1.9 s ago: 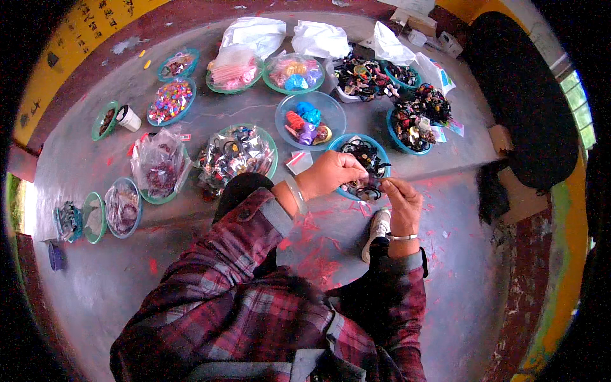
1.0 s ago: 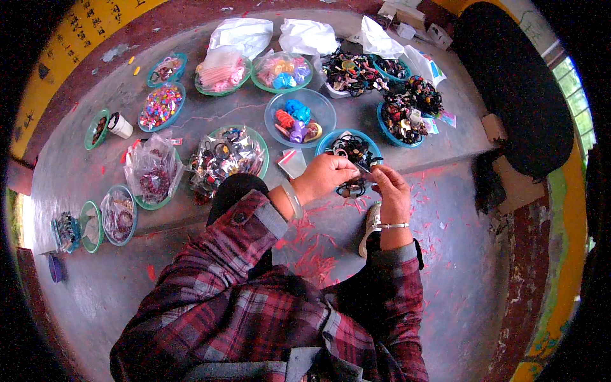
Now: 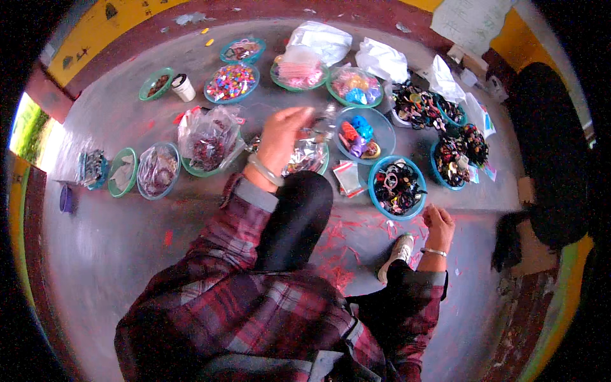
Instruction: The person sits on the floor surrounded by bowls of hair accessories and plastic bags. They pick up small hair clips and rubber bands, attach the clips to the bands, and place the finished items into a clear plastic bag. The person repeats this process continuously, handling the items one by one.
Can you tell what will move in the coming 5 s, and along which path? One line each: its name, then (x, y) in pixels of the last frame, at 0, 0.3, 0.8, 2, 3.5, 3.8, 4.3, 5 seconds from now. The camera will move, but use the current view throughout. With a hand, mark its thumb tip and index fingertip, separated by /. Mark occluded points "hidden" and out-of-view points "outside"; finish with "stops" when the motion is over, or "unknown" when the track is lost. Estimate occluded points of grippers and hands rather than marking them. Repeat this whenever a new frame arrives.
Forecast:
clear bag filled with hair ties: (320, 126) (255, 144) (291, 143) (304, 147) hidden hidden hidden hidden
left hand: (308, 113)/(316, 114) (241, 132)/(243, 132) (286, 134)/(286, 136) (313, 129)/(310, 131) (335, 181)/(331, 184) (330, 182)/(328, 184) (330, 178)/(327, 181) (336, 176)/(332, 179)
right hand: (433, 206)/(429, 211) (430, 211)/(427, 216) (425, 210)/(423, 214) (420, 209)/(418, 216) (420, 208)/(415, 214) (418, 208)/(412, 214) stops

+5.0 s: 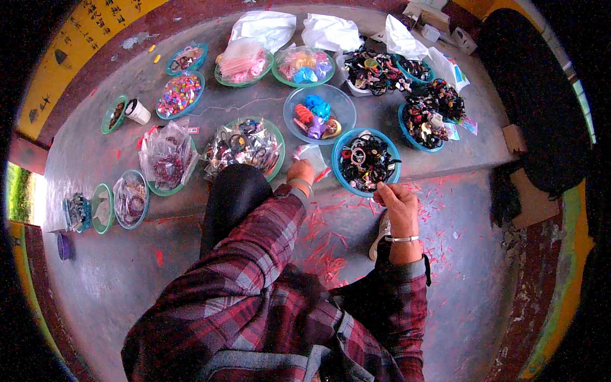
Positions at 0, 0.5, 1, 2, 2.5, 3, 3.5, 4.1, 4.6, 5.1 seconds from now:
clear plastic bag with red strip: (310, 159) (312, 158) (372, 151) (377, 161) (379, 168) (382, 164) (373, 170) (380, 171) (385, 172) (389, 170)
left hand: (304, 162)/(301, 166) (302, 154)/(299, 154) (353, 145)/(361, 153) (356, 147)/(363, 154) (365, 157)/(369, 164) (370, 174)/(369, 177) (372, 172)/(376, 174) (371, 174)/(373, 183) stops
right hand: (382, 184)/(377, 192) (380, 185)/(375, 193) (397, 176)/(388, 176) (381, 183)/(377, 185) (377, 186)/(373, 185) (383, 181)/(379, 180) (381, 185)/(383, 177) (382, 188)/(380, 186) (385, 183)/(380, 185) (381, 187)/(383, 188)

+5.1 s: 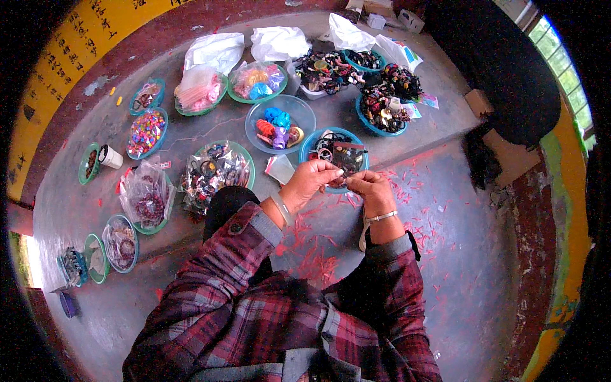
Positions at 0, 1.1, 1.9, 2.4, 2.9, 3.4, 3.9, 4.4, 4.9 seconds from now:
right hand: (350, 180)/(352, 180) (349, 176)/(346, 178) (351, 174)/(355, 178) (345, 181)/(353, 180) (354, 173)/(359, 167) (353, 176)/(352, 177) (356, 174)/(353, 172) (361, 169)/(357, 168) (374, 165)/(370, 164)

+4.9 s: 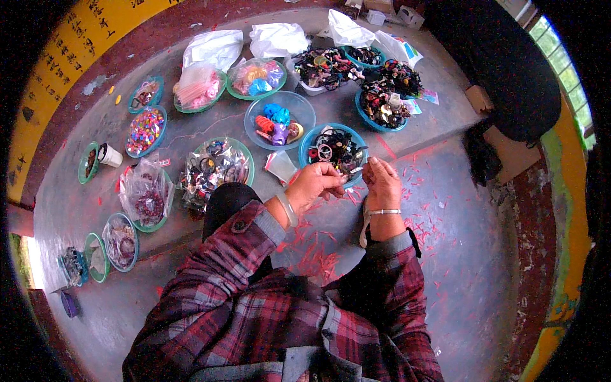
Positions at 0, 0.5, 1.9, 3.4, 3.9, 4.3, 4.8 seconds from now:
clear plastic bag with red strip: (360, 161) (359, 160) (348, 159) (348, 172) (342, 179) (339, 182) (334, 175)
left hand: (342, 177)/(341, 179) (338, 167)/(342, 169) (339, 167)/(345, 167) (342, 174)/(344, 171) (340, 186)/(344, 184) (337, 183)/(347, 178) (336, 174)/(335, 173)
right hand: (375, 161)/(371, 160) (374, 160)/(368, 159) (347, 178)/(348, 177) (352, 175)/(355, 169) (347, 184)/(345, 178) (345, 186)/(342, 182) (339, 185)/(335, 156)

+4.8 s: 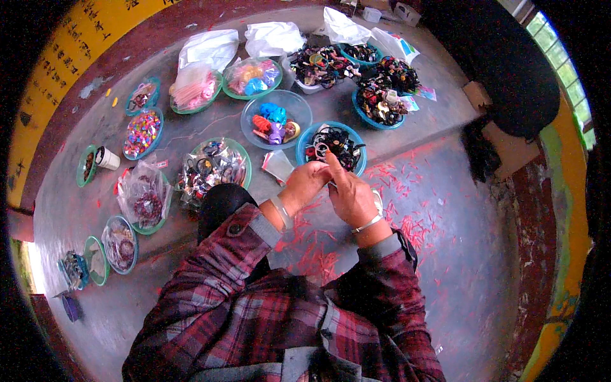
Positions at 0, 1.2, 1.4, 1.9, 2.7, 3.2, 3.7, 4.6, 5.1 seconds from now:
clear plastic bag with red strip: (330, 174) (311, 138) (316, 139) (316, 139) (310, 137) (313, 136) (314, 136) stops
left hand: (332, 172)/(332, 171) (306, 133)/(310, 133) (308, 134)/(312, 134) (311, 132)/(312, 136) (306, 130)/(311, 132) (304, 131)/(308, 132) (305, 131)/(309, 133) (307, 133)/(310, 133) (311, 134)/(314, 135)
right hand: (335, 184)/(330, 154) (339, 173)/(338, 172) (329, 179)/(325, 178) (339, 170)/(340, 167) (349, 143)/(347, 135) (340, 166)/(339, 164) (343, 167)/(343, 163) (347, 153)/(348, 153) (334, 156)/(337, 152)

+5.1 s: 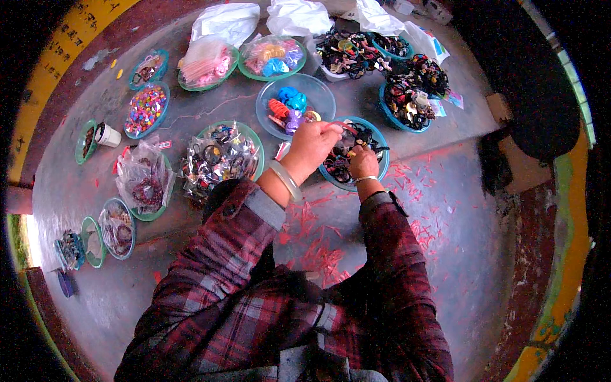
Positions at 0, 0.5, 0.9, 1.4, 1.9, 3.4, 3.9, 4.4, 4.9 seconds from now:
clear plastic bag with red strip: (343, 139) (341, 140) (342, 136) (350, 162) (358, 174) (345, 167) (346, 170) (352, 171) (353, 175)
hair tie with red-orange ornament: hidden hidden (369, 131) (370, 150) (367, 164) (351, 157) (351, 163) (354, 172) (353, 177)
left hand: (337, 134)/(339, 134) (336, 135)/(336, 136) (334, 128)/(340, 130) (345, 146)/(361, 149) (343, 151)/(358, 160) (344, 155)/(338, 161) (352, 157)/(348, 165) (354, 154)/(358, 164) (359, 162)/(358, 174)
right hand: (352, 154)/(356, 149) (354, 155)/(355, 154) (376, 126)/(374, 121) (373, 155)/(371, 147) (371, 167)/(367, 157) (358, 159)/(356, 152) (356, 170)/(355, 163) (370, 168)/(369, 161) (361, 170)/(363, 155)

